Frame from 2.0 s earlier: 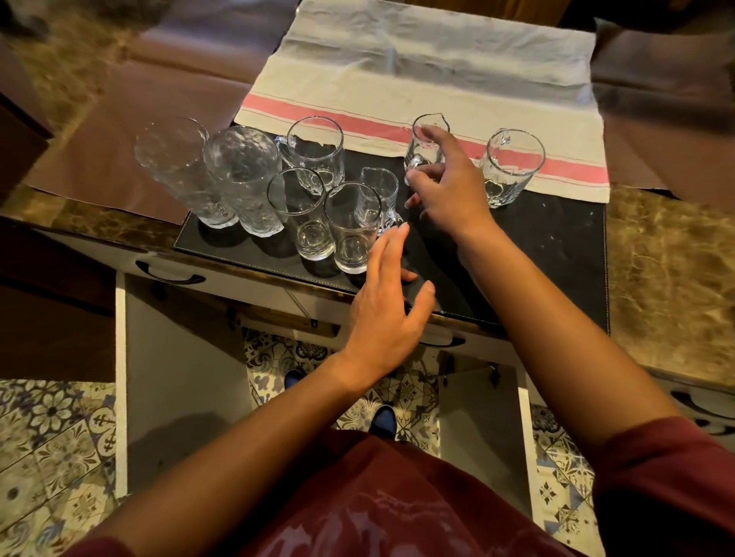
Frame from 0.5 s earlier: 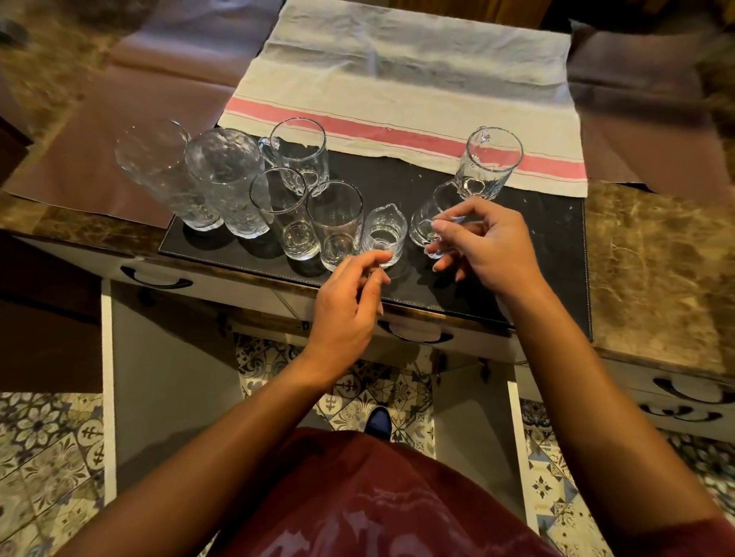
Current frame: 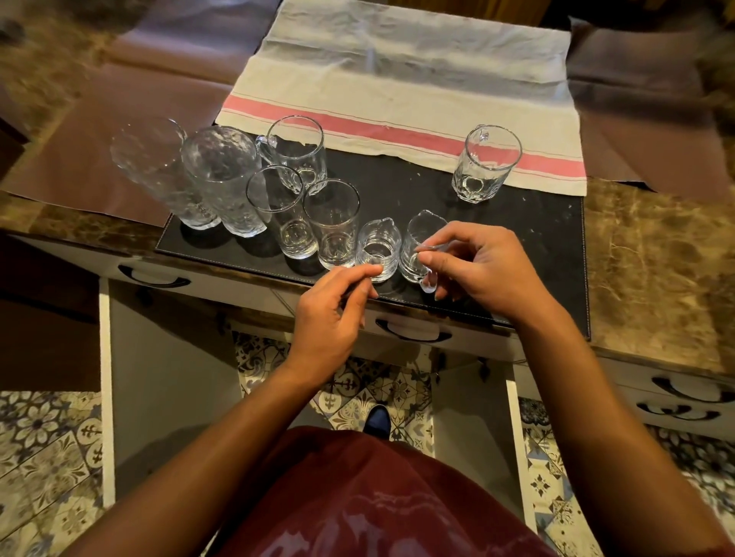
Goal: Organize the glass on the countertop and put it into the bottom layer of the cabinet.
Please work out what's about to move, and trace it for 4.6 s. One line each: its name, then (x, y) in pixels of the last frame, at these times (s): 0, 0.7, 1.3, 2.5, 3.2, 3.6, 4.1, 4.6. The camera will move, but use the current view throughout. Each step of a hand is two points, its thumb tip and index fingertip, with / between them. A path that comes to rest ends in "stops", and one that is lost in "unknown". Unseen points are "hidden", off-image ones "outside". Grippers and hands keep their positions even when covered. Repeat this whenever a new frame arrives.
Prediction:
small glass jug with spout: (421, 245) (423, 255) (425, 257) stops
glass mug with handle: (295, 153) (295, 153) (295, 153) (295, 153) (301, 154) (306, 146) (314, 146) (321, 148)
glass mug with handle: (486, 163) (486, 163) (486, 163) (486, 163) (486, 162) (485, 164) (477, 190) (466, 194)
left hand: (364, 282)/(375, 263) (370, 281)/(379, 263) (367, 281)/(371, 258) (330, 159)/(320, 119) (309, 167)/(296, 157) (325, 150)/(293, 156) (330, 132)/(299, 148) (322, 159)/(322, 157)
right hand: (422, 256)/(422, 253) (422, 269)/(421, 263) (427, 272)/(421, 258) (488, 198)/(493, 178) (471, 197)/(479, 157) (479, 186)/(478, 169) (474, 182)/(496, 204) (452, 184)/(470, 204)

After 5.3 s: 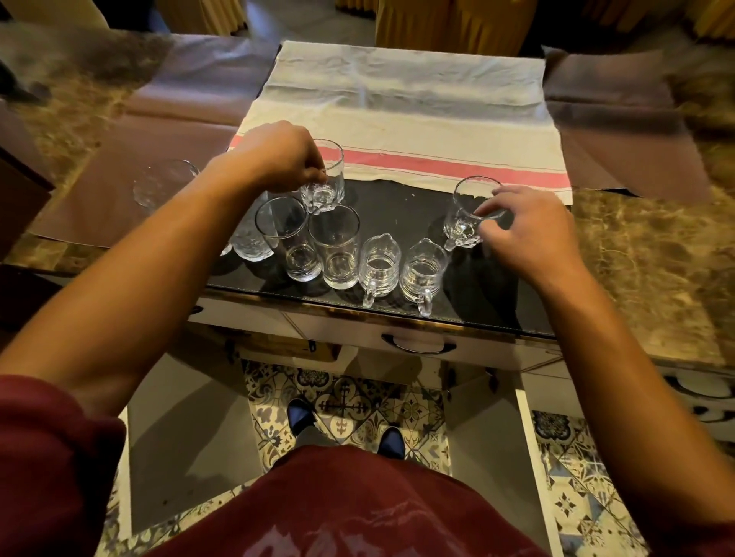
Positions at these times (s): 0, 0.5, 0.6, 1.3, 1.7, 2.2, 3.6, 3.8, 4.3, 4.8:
glass mug with handle: (322, 176) (378, 168) (392, 167) (478, 209) (490, 232) (487, 247) (485, 272) (483, 272) (480, 267) (477, 259)
glass mug with handle: (471, 212) (474, 212) (480, 212) (529, 262) (532, 264) (531, 261) (531, 259) (530, 259) (540, 262) (528, 272)
left hand: (326, 179)/(322, 176) (376, 161)/(371, 157) (389, 162)/(385, 159) (477, 204)/(468, 200) (492, 227)/(479, 224) (492, 247)/(481, 237) (493, 283)/(479, 273) (494, 282)/(479, 270) (484, 283)/(469, 280) (477, 275)/(469, 270)
right hand: (485, 219)/(476, 210) (466, 217)/(474, 222) (470, 219)/(481, 226) (517, 267)/(549, 282) (517, 267)/(550, 282) (513, 260)/(544, 278) (516, 258)/(538, 275) (514, 263)/(534, 275) (531, 276)/(553, 284) (514, 284)/(536, 291)

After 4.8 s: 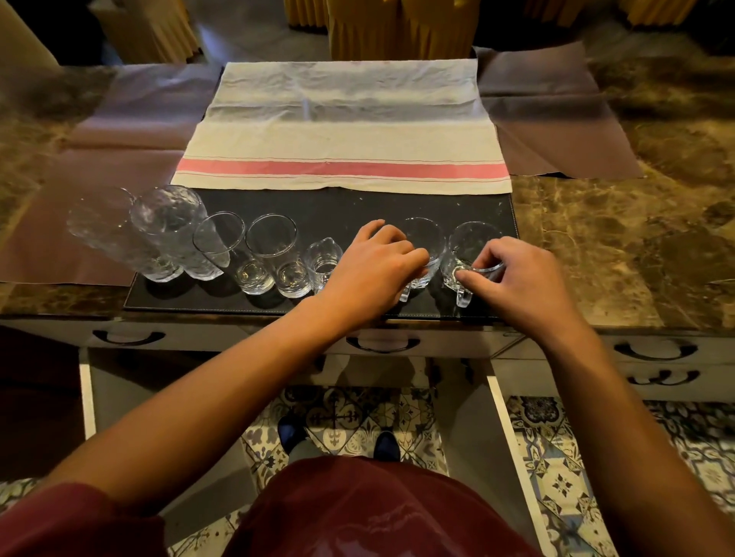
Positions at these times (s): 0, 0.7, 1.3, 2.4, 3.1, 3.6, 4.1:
left hand: (420, 268)/(414, 265) (427, 263)/(421, 258) (393, 228)/(393, 226) (257, 315)/(263, 297) (252, 320)/(270, 285) (301, 296)/(304, 262) (325, 289)/(331, 259)
right hand: (455, 272)/(476, 277) (453, 269)/(469, 275) (462, 256)/(480, 222) (402, 299)/(398, 273) (357, 313)/(366, 277) (370, 282)/(370, 253) (364, 285)/(360, 276)

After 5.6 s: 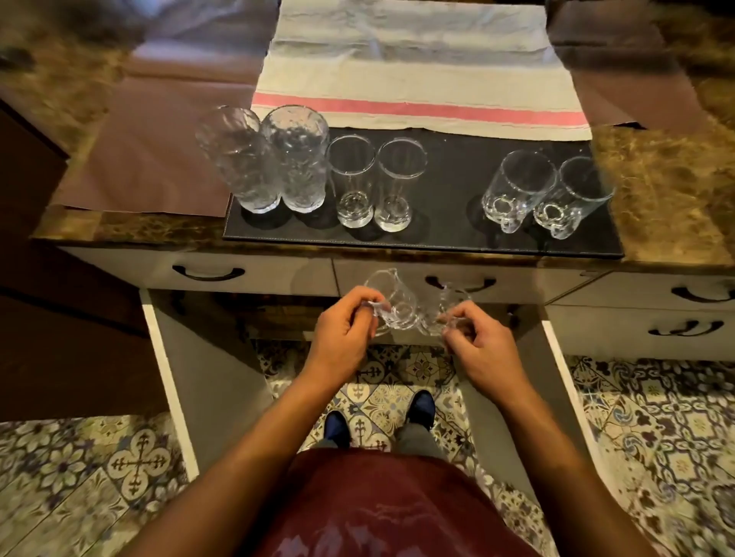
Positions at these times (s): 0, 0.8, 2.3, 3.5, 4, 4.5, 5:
small glass jug with spout: (390, 300) (337, 419) (352, 453) (359, 388) (369, 372) (360, 369) (365, 347)
small glass jug with spout: (442, 310) (425, 454) (422, 459) (394, 380) (390, 375) (377, 373) (390, 349)
left hand: (368, 302)/(389, 305) (342, 426)/(346, 415) (372, 473)/(353, 463) (362, 393)/(364, 394) (369, 375)/(373, 378) (362, 373)/(366, 375) (367, 353)/(370, 355)
right hand: (444, 327)/(439, 326) (430, 443)/(418, 435) (434, 459)/(432, 471) (396, 383)/(398, 385) (393, 377)/(394, 381) (380, 376)/(381, 378) (394, 355)/(390, 353)

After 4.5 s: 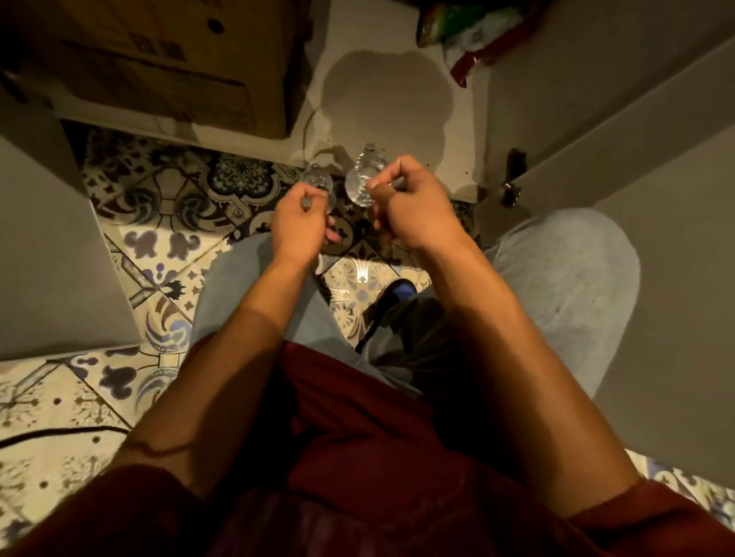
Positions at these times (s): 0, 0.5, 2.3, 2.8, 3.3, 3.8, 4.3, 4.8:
small glass jug with spout: (316, 186) (330, 155) (310, 107) (310, 105) (310, 102) (309, 101) (320, 90) (320, 90)
small glass jug with spout: (366, 177) (400, 148) (339, 115) stops
left hand: (320, 196)/(329, 199) (334, 165)/(342, 171) (314, 138)/(303, 111) unknown
right hand: (373, 185)/(374, 190) (405, 157)/(398, 146) (348, 115)/(360, 97) unknown

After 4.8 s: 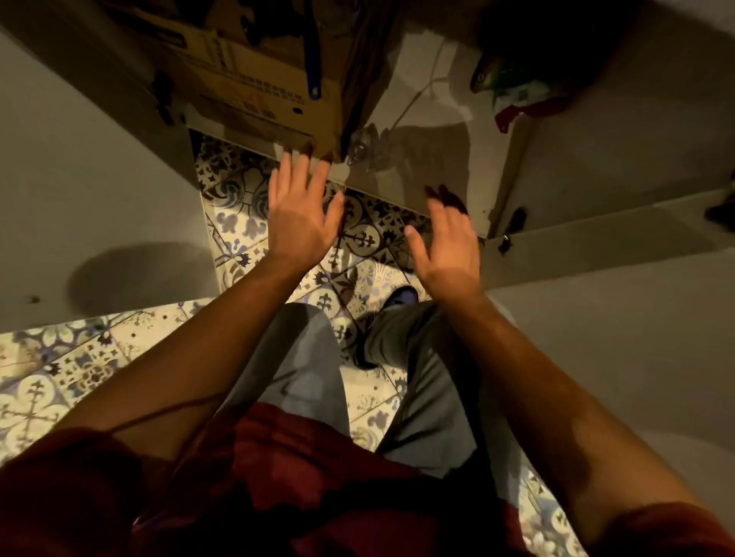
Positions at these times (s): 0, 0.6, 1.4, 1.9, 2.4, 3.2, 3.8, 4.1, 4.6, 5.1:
left hand: (337, 192)/(321, 164) (102, 226)/(71, 108) unknown
right hand: (410, 227)/(432, 201) (360, 307)/(463, 146) unknown

